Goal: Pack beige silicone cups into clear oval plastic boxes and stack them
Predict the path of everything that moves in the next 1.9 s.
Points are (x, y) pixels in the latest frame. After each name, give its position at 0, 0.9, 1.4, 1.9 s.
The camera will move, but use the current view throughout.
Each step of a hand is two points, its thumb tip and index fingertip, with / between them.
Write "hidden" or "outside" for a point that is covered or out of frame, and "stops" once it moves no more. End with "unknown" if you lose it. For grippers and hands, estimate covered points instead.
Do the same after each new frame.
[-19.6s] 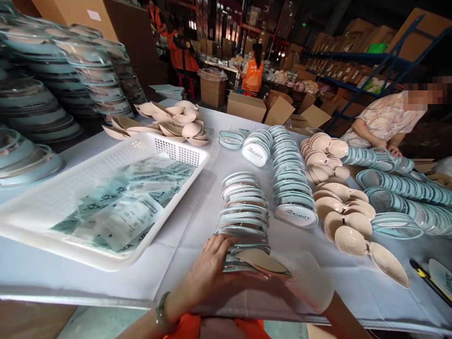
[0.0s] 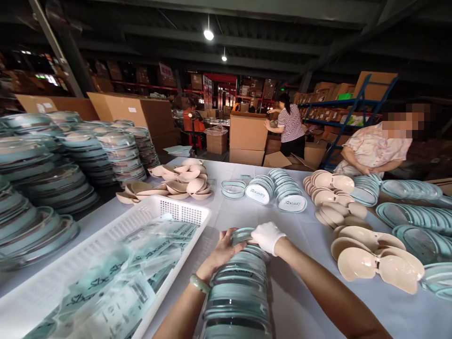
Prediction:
row of empty clear oval boxes: (239, 284) (235, 306) stops
beige silicone cup pair: (378, 264) hidden hidden (310, 221)
left hand: (243, 244)/(237, 231) (232, 236)/(225, 217) (193, 210)/(188, 208) (254, 240)/(251, 236)

